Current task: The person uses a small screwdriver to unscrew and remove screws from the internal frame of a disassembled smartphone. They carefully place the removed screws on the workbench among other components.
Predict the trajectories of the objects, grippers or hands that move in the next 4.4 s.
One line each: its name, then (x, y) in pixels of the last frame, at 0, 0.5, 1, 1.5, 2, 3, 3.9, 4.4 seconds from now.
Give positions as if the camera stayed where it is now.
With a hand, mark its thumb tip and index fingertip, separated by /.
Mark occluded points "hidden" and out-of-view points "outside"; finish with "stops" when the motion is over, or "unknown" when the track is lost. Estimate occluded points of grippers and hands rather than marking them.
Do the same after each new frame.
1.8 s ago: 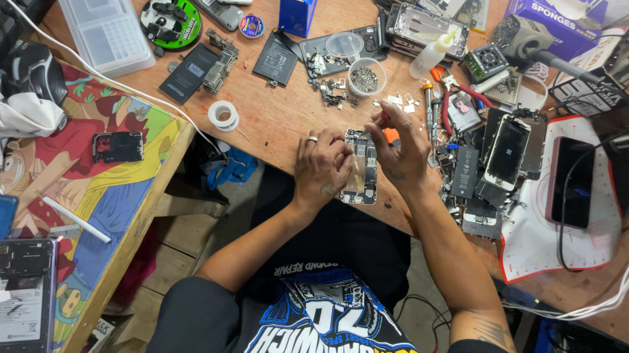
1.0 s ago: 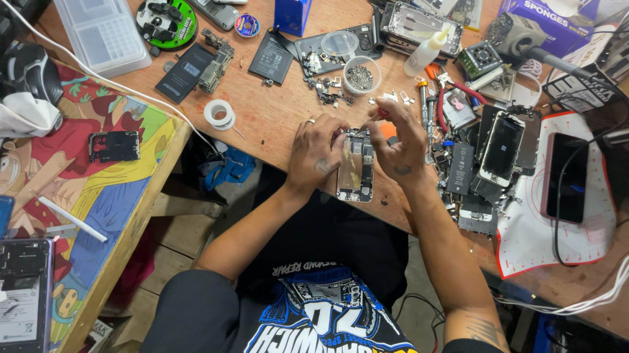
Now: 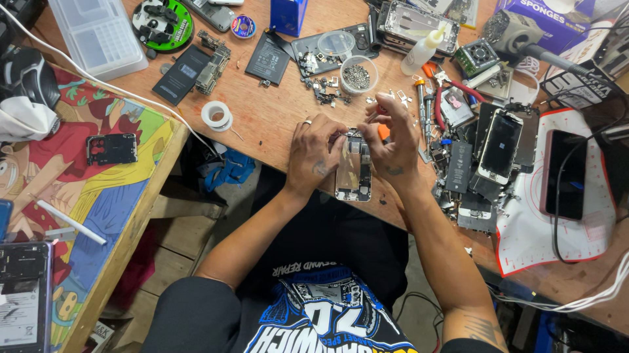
small red-capped screwdriver: (371, 116) (380, 114) (388, 113) (398, 110) (396, 110) (372, 116) (364, 113) (366, 113)
left hand: (345, 138)/(344, 132) (350, 141)/(347, 130) (353, 131)/(348, 132) (361, 90)/(349, 93) (341, 84)/(347, 79) (356, 150)/(345, 121) (365, 152)/(348, 124) (361, 152)/(348, 123)
right hand: (361, 126)/(379, 99) (372, 120)/(395, 91) (376, 121)/(402, 91) (386, 117)/(415, 89) (385, 115)/(415, 87) (362, 124)/(382, 97) (353, 122)/(366, 93) (360, 122)/(372, 94)

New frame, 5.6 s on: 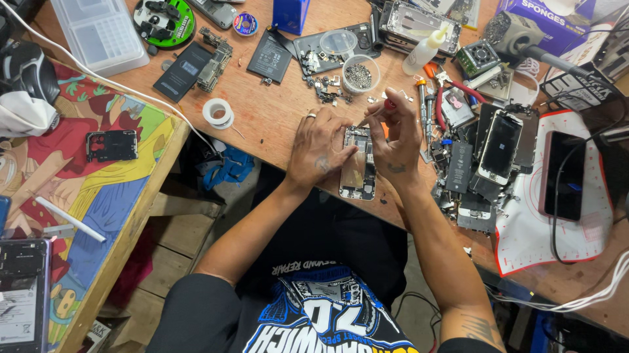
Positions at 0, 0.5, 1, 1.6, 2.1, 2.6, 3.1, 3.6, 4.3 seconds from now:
small red-capped screwdriver: (377, 112) (389, 111) (391, 112) (383, 112) (381, 111) (374, 115) (378, 113) (384, 112) (392, 113)
left hand: (360, 151)/(348, 123) (351, 134)/(348, 130) (354, 126)/(347, 130) (344, 128)/(345, 124) (348, 131)/(347, 124) (350, 138)/(348, 124) (350, 137)/(347, 123) (355, 127)/(346, 133) (351, 135)/(347, 123)
right hand: (368, 118)/(387, 90) (380, 116)/(404, 89) (380, 118)/(404, 91) (372, 118)/(392, 91) (371, 118)/(391, 92) (364, 125)/(381, 101) (369, 118)/(387, 91) (377, 117)/(400, 89) (381, 118)/(406, 90)

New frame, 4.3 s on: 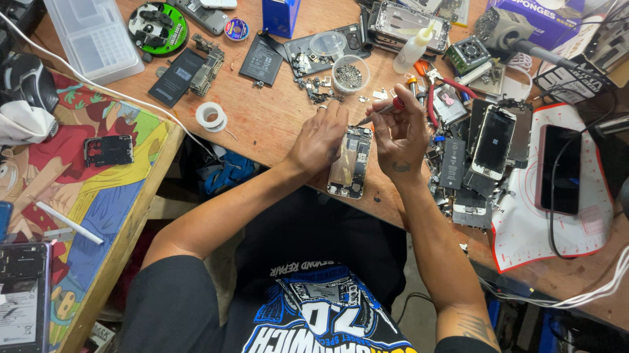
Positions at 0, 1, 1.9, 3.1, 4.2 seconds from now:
small red-capped screwdriver: (383, 112) (391, 107) (407, 104) (450, 103) (374, 110)
left hand: (344, 135)/(340, 123) (343, 69)/(340, 74) (352, 132)/(349, 128) (408, 172)/(425, 171) (347, 135)/(342, 124)
right hand: (373, 117)/(397, 88) (383, 110)/(408, 82) (402, 104)/(425, 76) (454, 96)/(489, 75) (368, 110)/(384, 88)

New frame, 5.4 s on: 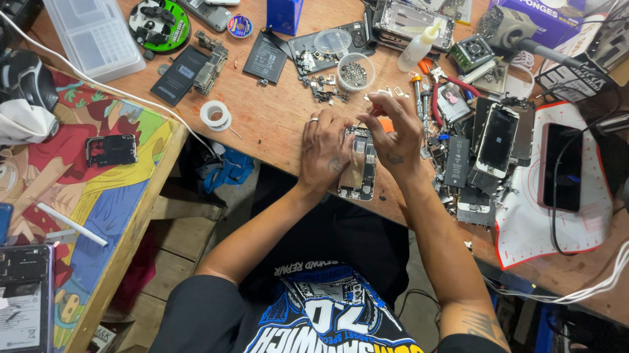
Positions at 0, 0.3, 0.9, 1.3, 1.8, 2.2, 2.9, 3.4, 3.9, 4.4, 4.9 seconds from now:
small red-capped screwdriver: (371, 115) (372, 112) (376, 113) (372, 111) (374, 111) (372, 111) (392, 111) (400, 109) (402, 105) (384, 111) (376, 112)
left hand: (353, 136)/(348, 122) (355, 135)/(349, 123) (355, 134)/(348, 122) (355, 134)/(349, 122) (355, 135)/(349, 123) (355, 133)/(349, 122) (361, 126)/(355, 130) (360, 113)/(355, 118) (358, 68)/(361, 65) (364, 147)/(350, 117) (370, 143)/(343, 127)
right hand: (361, 115)/(372, 93) (368, 113)/(372, 93) (367, 114)/(380, 91) (371, 112)/(381, 88) (366, 118)/(380, 93) (370, 114)/(383, 92) (386, 112)/(408, 87) (394, 108)/(417, 84) (397, 105)/(419, 83) (381, 113)/(399, 89) (370, 113)/(384, 90)

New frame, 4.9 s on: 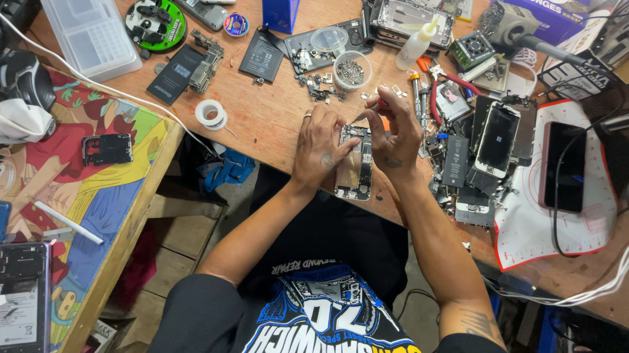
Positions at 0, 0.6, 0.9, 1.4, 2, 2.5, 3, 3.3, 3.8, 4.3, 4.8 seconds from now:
small red-capped screwdriver: (372, 111) (370, 109) (363, 113) (364, 111) (361, 112) (367, 107) (363, 115) (372, 110) (382, 109) stops
left hand: (367, 142)/(340, 126) (363, 143)/(341, 124) (365, 144)/(341, 124) (367, 143)/(341, 124) (366, 142)/(339, 126) (366, 144)/(341, 126) (369, 145)/(340, 127) (367, 144)/(340, 127) (346, 126)/(340, 129) (347, 126)/(347, 117) (346, 132)/(346, 121)
right hand: (367, 112)/(381, 89) (366, 111)/(380, 87) (356, 111)/(368, 88) (358, 114)/(366, 95) (353, 120)/(365, 96) (366, 109)/(374, 84) (356, 116)/(368, 91) (370, 112)/(386, 88) (379, 111)/(398, 87) (377, 112)/(396, 88) (382, 110)/(401, 85)

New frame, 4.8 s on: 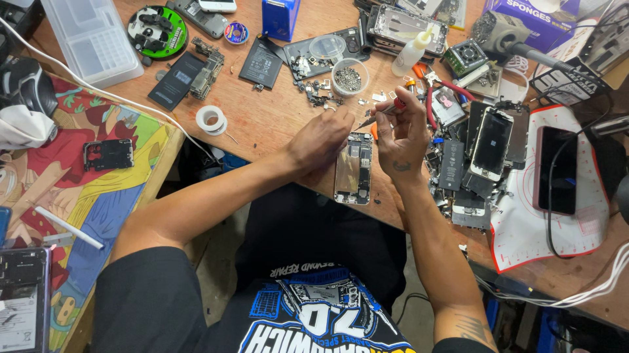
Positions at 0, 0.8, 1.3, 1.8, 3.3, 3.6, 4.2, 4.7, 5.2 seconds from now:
small red-capped screwdriver: (382, 113) (388, 110) (385, 111) (368, 116) (362, 120) (362, 117) (360, 118) (358, 118) (362, 114)
left hand: (344, 137)/(344, 126) (350, 74)/(343, 77) (349, 130)/(342, 113) (362, 155)/(343, 129) (365, 151)/(341, 133) stops
right hand: (379, 115)/(397, 90) (383, 111)/(403, 87) (383, 112)/(403, 87) (364, 121)/(378, 96) (357, 120)/(361, 100) (361, 119)/(366, 98) (353, 122)/(362, 99) (345, 132)/(363, 103) (355, 119)/(370, 91)

